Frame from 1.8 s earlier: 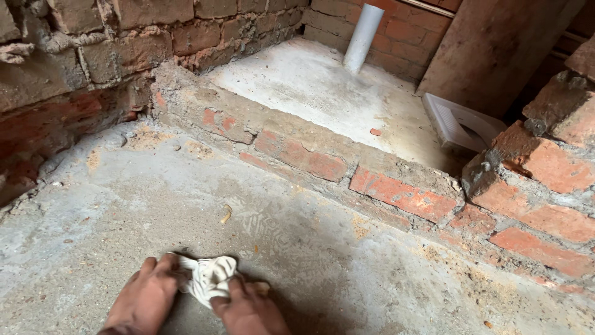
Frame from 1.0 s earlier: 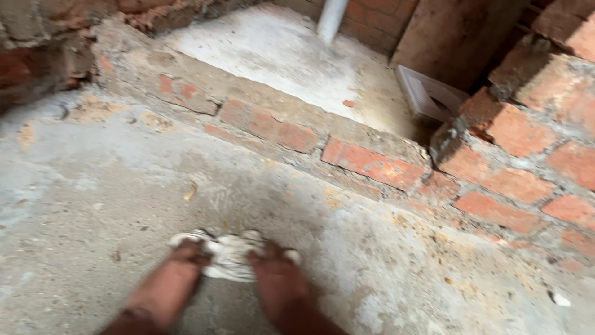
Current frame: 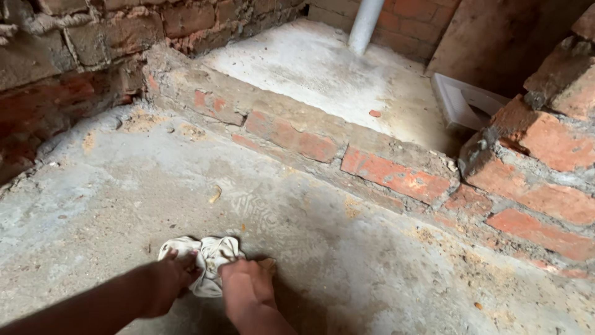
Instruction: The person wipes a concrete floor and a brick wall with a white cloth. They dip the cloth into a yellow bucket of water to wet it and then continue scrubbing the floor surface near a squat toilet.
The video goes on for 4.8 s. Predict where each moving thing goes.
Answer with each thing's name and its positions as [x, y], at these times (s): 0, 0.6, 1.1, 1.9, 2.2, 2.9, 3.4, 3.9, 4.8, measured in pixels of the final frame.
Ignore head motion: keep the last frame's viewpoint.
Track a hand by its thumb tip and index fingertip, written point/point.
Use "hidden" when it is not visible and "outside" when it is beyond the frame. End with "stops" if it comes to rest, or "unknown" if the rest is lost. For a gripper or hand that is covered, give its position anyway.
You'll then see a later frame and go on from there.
white cloth: [210, 263] [226, 268] [231, 263] [245, 276] [230, 276] [232, 272] [240, 275] [245, 279] [222, 269]
left hand: [172, 296]/[199, 274] [190, 290]/[195, 279] [191, 273]/[206, 264] [214, 289]/[225, 277] [183, 289]/[207, 271] [196, 281]/[211, 264] [190, 272]/[220, 243] [203, 281]/[231, 260] [183, 260]/[208, 231]
right hand: [235, 285]/[229, 284] [248, 298]/[243, 284] [252, 291]/[246, 272] [268, 299]/[262, 287] [249, 300]/[246, 288] [252, 298]/[249, 287] [252, 292]/[258, 296] [257, 309]/[260, 296] [225, 301]/[231, 291]

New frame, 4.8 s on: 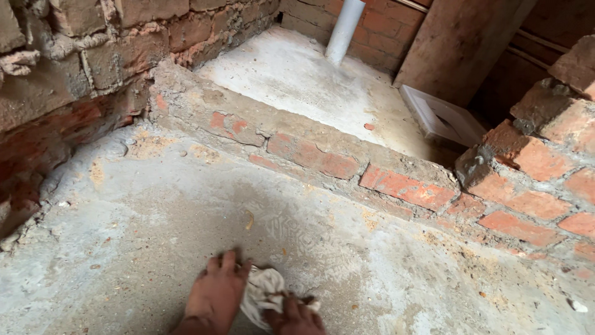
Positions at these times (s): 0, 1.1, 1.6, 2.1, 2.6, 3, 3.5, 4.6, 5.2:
white cloth: [263, 293] [307, 297] [330, 309] [297, 297] [329, 311] [321, 300] [360, 323] outside [332, 324]
left hand: [229, 290]/[247, 256] [274, 290]/[278, 277] [307, 299]/[310, 287] [253, 296]/[279, 266] [304, 310]/[306, 300] [291, 318]/[301, 288] outside/[344, 310] outside [315, 329]/[317, 310]
right hand: [269, 324]/[270, 313] [315, 328]/[309, 306] [339, 334]/[338, 311] [304, 332]/[297, 303] [350, 334]/[340, 307] outside/[317, 302] outside/[373, 325] outside outside

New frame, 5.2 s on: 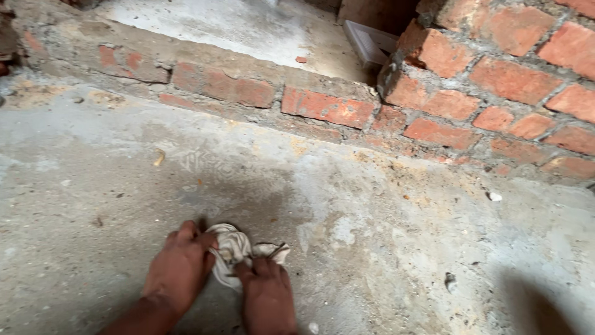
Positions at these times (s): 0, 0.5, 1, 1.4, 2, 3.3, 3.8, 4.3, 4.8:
white cloth: [232, 252] [314, 266] [247, 250] [303, 260] [262, 249] [246, 249] [305, 266] [241, 246] [271, 256]
left hand: [210, 258]/[215, 241] [287, 288]/[295, 280] [222, 267]/[217, 252] [279, 280]/[292, 245] [220, 258]/[239, 247] [202, 261]/[226, 243] [285, 287]/[293, 276] [195, 256]/[225, 241] [235, 281]/[259, 259]
right hand: [250, 284]/[239, 267] [337, 286]/[327, 263] [255, 297]/[242, 263] [317, 286]/[303, 270] [263, 288]/[249, 264] [253, 288]/[239, 263] [326, 287]/[313, 266] [253, 283]/[236, 260] [299, 278]/[284, 266]

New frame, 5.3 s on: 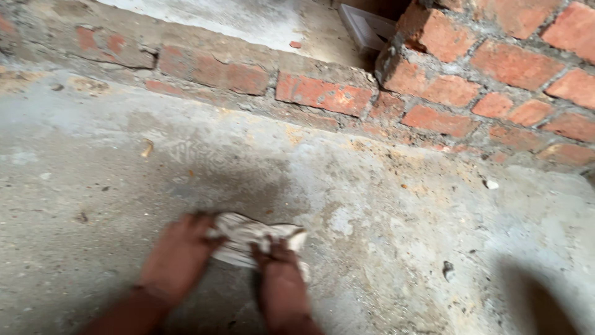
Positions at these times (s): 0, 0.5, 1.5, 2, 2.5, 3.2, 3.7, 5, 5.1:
white cloth: [249, 239] [252, 240] [226, 243] [274, 251] [279, 225] [288, 222] [285, 236] [248, 236] [219, 242]
left hand: [209, 251]/[226, 236] [211, 260]/[235, 234] [182, 249]/[202, 232] [243, 291]/[267, 263] [264, 254]/[280, 224] [271, 250]/[286, 228] [261, 266]/[281, 246] [232, 266]/[236, 236] [201, 265]/[207, 237]
right hand: [269, 269]/[255, 244] [276, 264]/[262, 247] [251, 280]/[232, 257] [285, 287]/[277, 260] [285, 255]/[288, 224] [297, 247]/[296, 222] [294, 263]/[293, 241] [274, 274]/[260, 245] [253, 280]/[225, 254]

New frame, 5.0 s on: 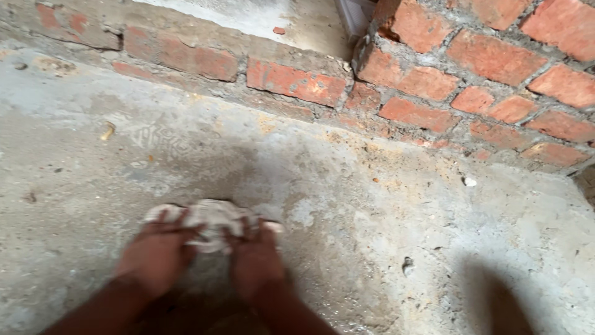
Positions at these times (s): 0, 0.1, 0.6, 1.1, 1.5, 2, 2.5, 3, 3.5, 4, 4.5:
white cloth: [214, 223] [184, 227] [246, 238] [185, 235] [228, 232] [211, 226] [177, 241] [234, 233] [153, 244] [236, 233] [149, 251]
left hand: [193, 251]/[203, 223] [164, 248]/[174, 221] [227, 278]/[240, 246] [138, 258]/[168, 230] [194, 268]/[219, 238] [171, 247]/[197, 224] [138, 270]/[162, 237] [190, 258]/[211, 240] [112, 248]/[125, 227] [199, 260]/[216, 238] [110, 242]/[112, 220]
right hand: [236, 262]/[227, 233] [213, 266]/[188, 239] [286, 255]/[261, 235] [213, 255]/[191, 246] [263, 246]/[244, 234] [253, 243]/[226, 225] [214, 258]/[201, 251] [269, 242]/[257, 231] [192, 265]/[169, 261] [279, 237]/[260, 218] [190, 266]/[170, 250]

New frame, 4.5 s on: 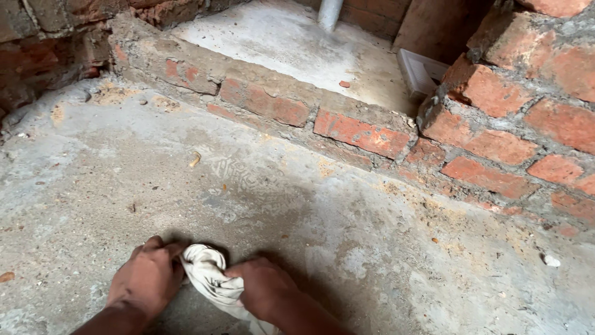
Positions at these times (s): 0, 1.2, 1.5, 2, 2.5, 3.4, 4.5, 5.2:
white cloth: [214, 277] [227, 271] [292, 272] [221, 260] [270, 273] [221, 270] [218, 270] [254, 275]
left hand: [182, 265]/[185, 244] [187, 255]/[206, 224] [259, 291]/[274, 259] [178, 266]/[193, 244] [237, 278]/[250, 264] [185, 257]/[190, 236] [183, 275]/[190, 245] [200, 266]/[214, 245]
right hand: [249, 297]/[231, 278] [263, 295]/[251, 280] [319, 266]/[319, 249] [251, 293]/[249, 259] [303, 274]/[296, 265] [246, 286]/[243, 273] [244, 272]/[241, 276] [289, 281]/[282, 262]

